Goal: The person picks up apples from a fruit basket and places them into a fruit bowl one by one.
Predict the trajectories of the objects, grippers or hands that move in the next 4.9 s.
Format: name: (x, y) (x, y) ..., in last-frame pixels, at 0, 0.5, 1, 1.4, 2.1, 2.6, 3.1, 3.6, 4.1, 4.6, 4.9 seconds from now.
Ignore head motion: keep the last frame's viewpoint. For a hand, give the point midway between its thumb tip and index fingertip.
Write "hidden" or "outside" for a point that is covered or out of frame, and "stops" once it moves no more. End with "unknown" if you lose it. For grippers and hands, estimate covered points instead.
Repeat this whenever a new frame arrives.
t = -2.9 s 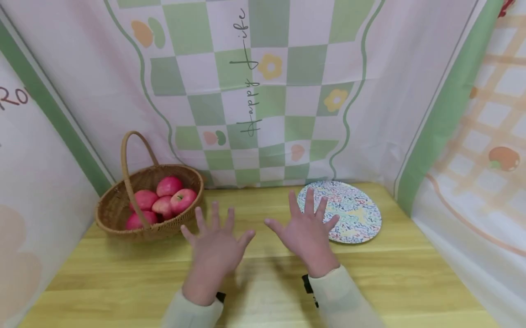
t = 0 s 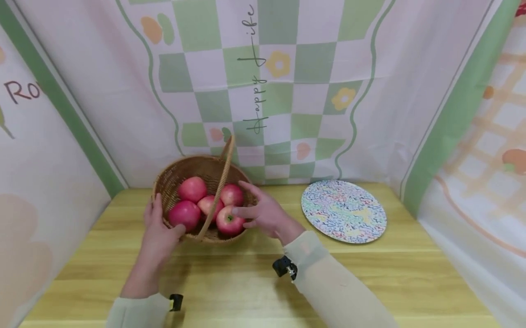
wicker basket with handle: (205, 197) (225, 202) (231, 204) (231, 204) (230, 205) (231, 205) (232, 206) (231, 206) (229, 206) stops
red apple with stem: (230, 220) (250, 228) (253, 232) (249, 233) (243, 237) (242, 238) (241, 240) (245, 231) (254, 218) (281, 205) (317, 194)
red apple with pale patch: (232, 196) (252, 200) (258, 202) (257, 203) stops
red and yellow apple: (210, 207) (230, 211) (236, 214) (232, 212) (232, 212) (232, 212) (232, 212) (232, 212) (238, 235) (240, 229) (240, 228)
pinkish red apple: (192, 190) (213, 191) (220, 191) (218, 189) (218, 189) (218, 189) (218, 189) (221, 191) (230, 203) stops
dark red apple: (184, 215) (204, 218) (209, 218) (207, 216) (207, 216) (207, 216) (207, 216) (207, 216) (211, 221) stops
left hand: (179, 209) (200, 212) (205, 213) (205, 212) (205, 212) (205, 211) (205, 212) (204, 212) (202, 213) stops
right hand: (247, 195) (261, 210) (263, 219) (257, 225) (250, 236) (247, 238) (244, 239) (248, 227) (263, 213) (291, 201) (322, 190)

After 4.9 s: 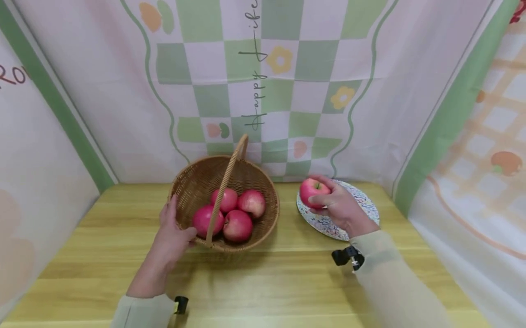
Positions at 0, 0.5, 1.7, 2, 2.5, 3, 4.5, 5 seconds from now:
red apple with stem: (314, 193) (338, 198) (333, 185) stops
left hand: (195, 211) (194, 213) (193, 213) (193, 213) (193, 213) (193, 212) (204, 210) (206, 210)
right hand: (319, 189) (346, 190) (347, 182) (350, 182) (366, 176) (330, 153) (261, 212) (260, 217)

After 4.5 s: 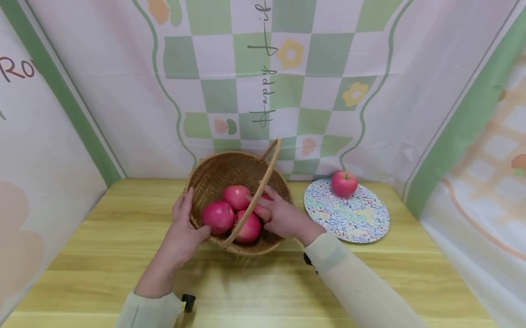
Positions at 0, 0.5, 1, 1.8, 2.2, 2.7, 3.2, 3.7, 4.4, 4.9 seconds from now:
red apple with pale patch: (264, 207) (263, 206) (263, 207) (263, 205) (268, 203) (271, 196) (275, 196) (311, 192) (378, 199) (380, 205)
right hand: (267, 211) (266, 216) (265, 212) (270, 207) (272, 203) (279, 193) (287, 189) (328, 187) (388, 192) (389, 198)

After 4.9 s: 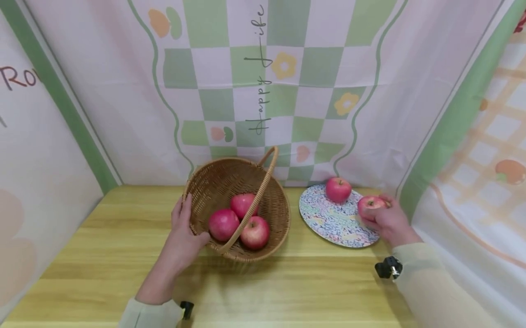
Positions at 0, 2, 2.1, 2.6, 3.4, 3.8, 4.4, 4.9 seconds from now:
right hand: (381, 203) (388, 188) (388, 186) (376, 179) (290, 203) (275, 213) (258, 226) (253, 231)

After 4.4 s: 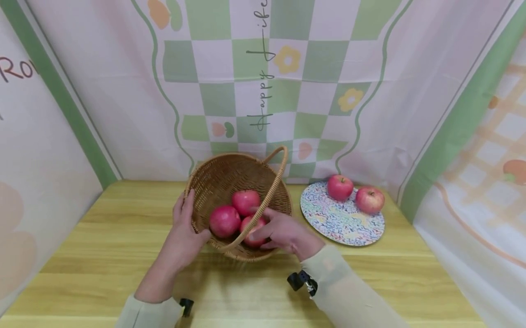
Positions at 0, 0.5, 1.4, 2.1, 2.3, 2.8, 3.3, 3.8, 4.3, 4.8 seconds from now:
red and yellow apple: (254, 231) (252, 232) (251, 233) (257, 229) (259, 226) (264, 226) (281, 227) (322, 224) (361, 226) (366, 225)
right hand: (259, 224) (254, 230) (252, 230) (268, 217) (271, 217) (276, 217) (292, 219) (329, 218) (365, 216) (370, 218)

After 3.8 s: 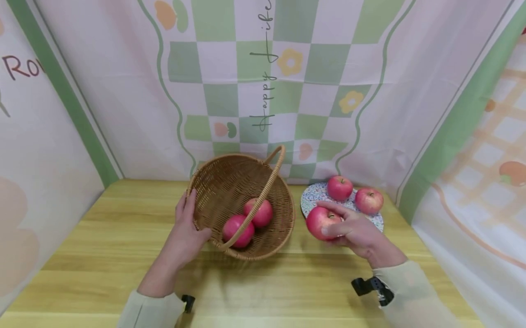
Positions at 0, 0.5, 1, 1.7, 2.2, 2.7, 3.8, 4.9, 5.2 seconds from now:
red and yellow apple: (324, 222) (362, 225) (365, 224) stops
right hand: (330, 217) (365, 216) (370, 218) (372, 215) (388, 212) unknown

